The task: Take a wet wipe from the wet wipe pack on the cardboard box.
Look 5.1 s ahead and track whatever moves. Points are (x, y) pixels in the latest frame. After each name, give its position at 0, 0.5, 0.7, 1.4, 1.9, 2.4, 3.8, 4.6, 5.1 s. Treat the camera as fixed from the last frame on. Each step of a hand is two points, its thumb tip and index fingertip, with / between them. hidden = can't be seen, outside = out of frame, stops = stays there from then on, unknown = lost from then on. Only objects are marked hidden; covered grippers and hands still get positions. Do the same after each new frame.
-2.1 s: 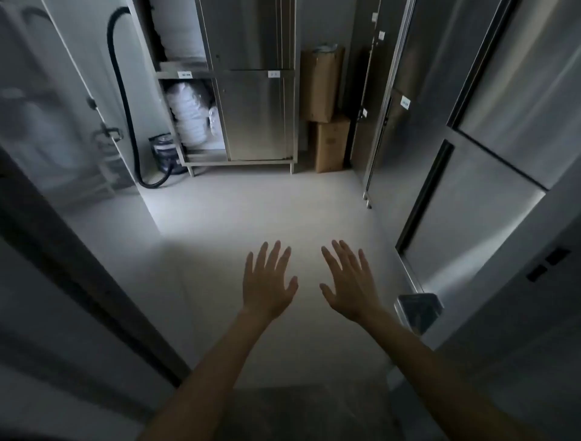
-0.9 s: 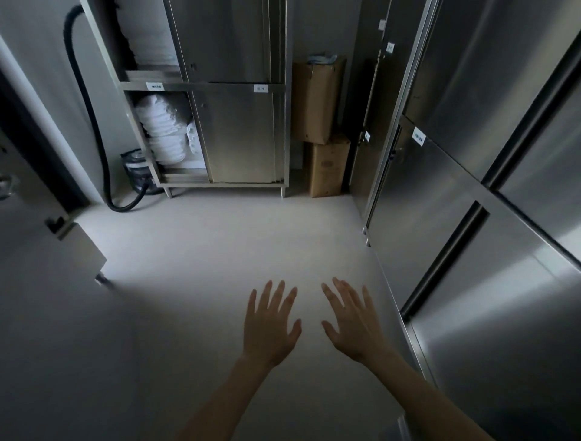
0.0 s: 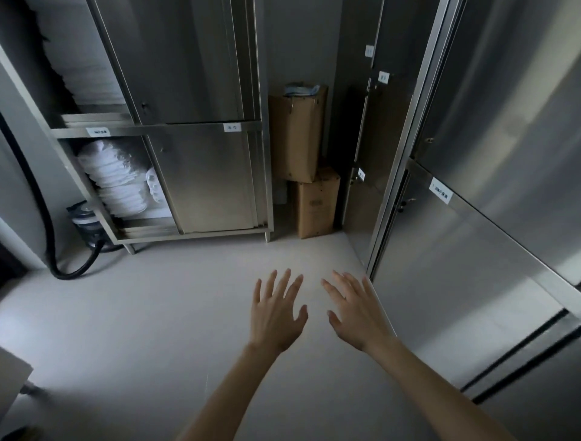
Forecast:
left hand: (308, 300)/(301, 267) (315, 216)/(308, 199) (318, 192)/(311, 178) (299, 148)/(296, 137) (295, 146)/(293, 137) (306, 111)/(304, 103) (300, 94)/(297, 93) (305, 98)/(300, 93) (306, 100)/(300, 96)
right hand: (330, 321)/(328, 286) (329, 223)/(326, 206) (330, 197)/(327, 181) (309, 156)/(309, 143) (305, 145)/(305, 135) (314, 121)/(313, 112) (316, 93)/(314, 91) (303, 94)/(303, 91) (304, 98)/(304, 93)

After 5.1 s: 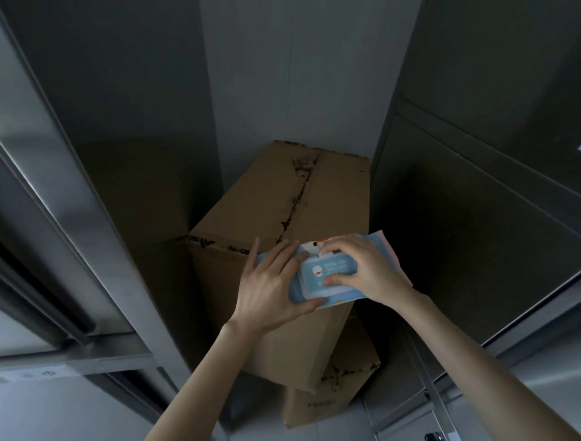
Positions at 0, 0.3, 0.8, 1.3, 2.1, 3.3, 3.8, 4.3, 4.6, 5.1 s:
blue wet wipe pack: (330, 273) (327, 271) (324, 275) (329, 273) (319, 271) (325, 272) (324, 269) (314, 245) (308, 232) (310, 229)
white wet wipe: hidden hidden hidden hidden hidden hidden (313, 264) (333, 199) (378, 213) (400, 228)
left hand: (324, 295)/(304, 252) (321, 297)/(302, 250) (302, 268)/(318, 254) (324, 273)/(335, 258) (294, 266)/(295, 268) (324, 289)/(307, 259) (320, 285)/(306, 253) (320, 257)/(295, 222) (319, 240)/(315, 230) (316, 232)/(306, 203)
right hand: (318, 280)/(319, 253) (342, 273)/(340, 288) (343, 286)/(347, 263) (345, 288)/(357, 277) (325, 269)/(321, 269) (326, 258)/(328, 261) (322, 257)/(325, 261) (346, 185)/(346, 188) (387, 188)/(384, 190) (411, 204)/(409, 204)

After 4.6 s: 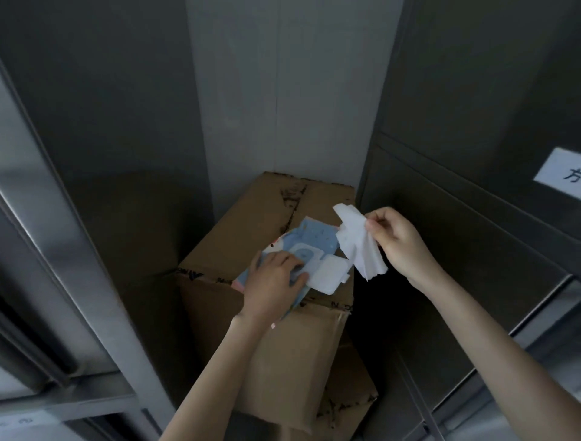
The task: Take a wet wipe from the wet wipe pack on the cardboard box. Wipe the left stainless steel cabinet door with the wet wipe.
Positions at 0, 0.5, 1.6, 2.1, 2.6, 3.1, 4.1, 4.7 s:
white wet wipe: (359, 242) (380, 257) (264, 387) outside outside outside outside outside
left hand: (306, 269)/(302, 259) (302, 262)/(292, 233) (221, 357)/(231, 357) outside outside outside outside outside
right hand: (366, 218)/(363, 221) (389, 233)/(387, 234) (260, 355)/(260, 354) outside outside outside outside outside

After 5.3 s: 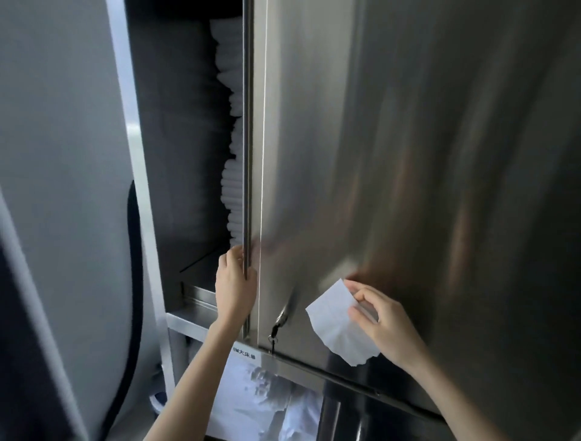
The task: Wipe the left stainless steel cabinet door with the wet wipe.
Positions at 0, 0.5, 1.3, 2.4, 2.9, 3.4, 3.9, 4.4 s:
white wet wipe: (340, 322) (269, 288) (224, 261) (201, 224) (143, 74) (163, 95) (154, 28) outside
stainless steel sliding cabinet door: (418, 182) (366, 176) (308, 159) (278, 158) stops
left hand: (247, 269)/(244, 250) (236, 239)/(228, 229) (193, 230)/(184, 227) (160, 177)/(127, 143) (158, 152)/(130, 108) (154, 149)/(132, 105) (149, 143)/(160, 129) (154, 146)/(145, 114)
right hand: (347, 306)/(352, 314) (279, 273)/(276, 277) (232, 247)/(231, 252) (201, 200)/(209, 208) (151, 43)/(146, 31) (163, 87)/(159, 66) (151, 43)/(162, 14) outside

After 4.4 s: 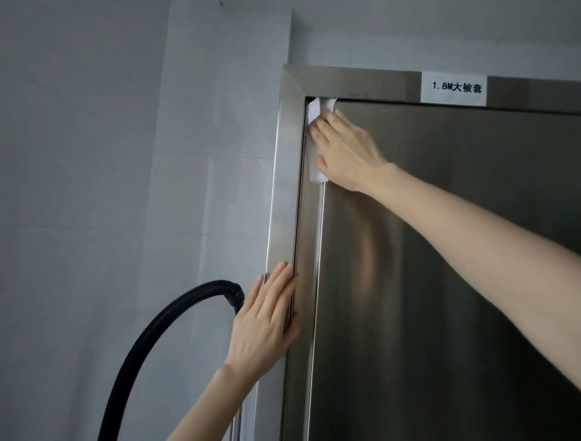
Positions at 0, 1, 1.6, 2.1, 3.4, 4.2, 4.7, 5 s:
white wet wipe: (318, 140) (322, 183) (307, 316) (301, 378) outside outside outside (307, 369)
left hand: (291, 310)/(294, 274) (294, 317)/(288, 274) (252, 363)/(276, 334) (267, 363)/(286, 341) (289, 387)/(283, 371) (284, 383)/(281, 374) (288, 385)/(286, 365) (287, 390)/(276, 330)
right hand: (322, 153)/(326, 128) (326, 187)/(327, 179) (315, 316)/(311, 313) (308, 383)/(299, 369) outside outside outside (310, 365)/(313, 370)

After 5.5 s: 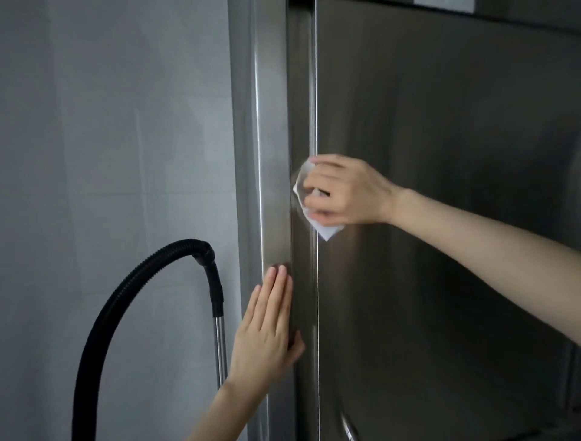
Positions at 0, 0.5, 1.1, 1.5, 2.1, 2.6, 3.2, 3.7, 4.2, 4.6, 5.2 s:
white wet wipe: (313, 200) (308, 65) (307, 119) (375, 286) outside outside outside (579, 172) outside outside outside
left hand: (293, 327)/(286, 276) (294, 326)/(289, 272) (288, 326)/(286, 275) (317, 344)/(316, 294) outside outside (562, 215)/(560, 186) (568, 203)/(556, 179) (571, 188)/(566, 162) (579, 184)/(561, 163) (568, 187)/(566, 161)
right hand: (309, 197)/(320, 197) (312, 80)/(307, 55) (311, 135)/(307, 123) (379, 286)/(370, 278) outside outside outside (580, 186)/(575, 168) outside/(579, 109) outside outside

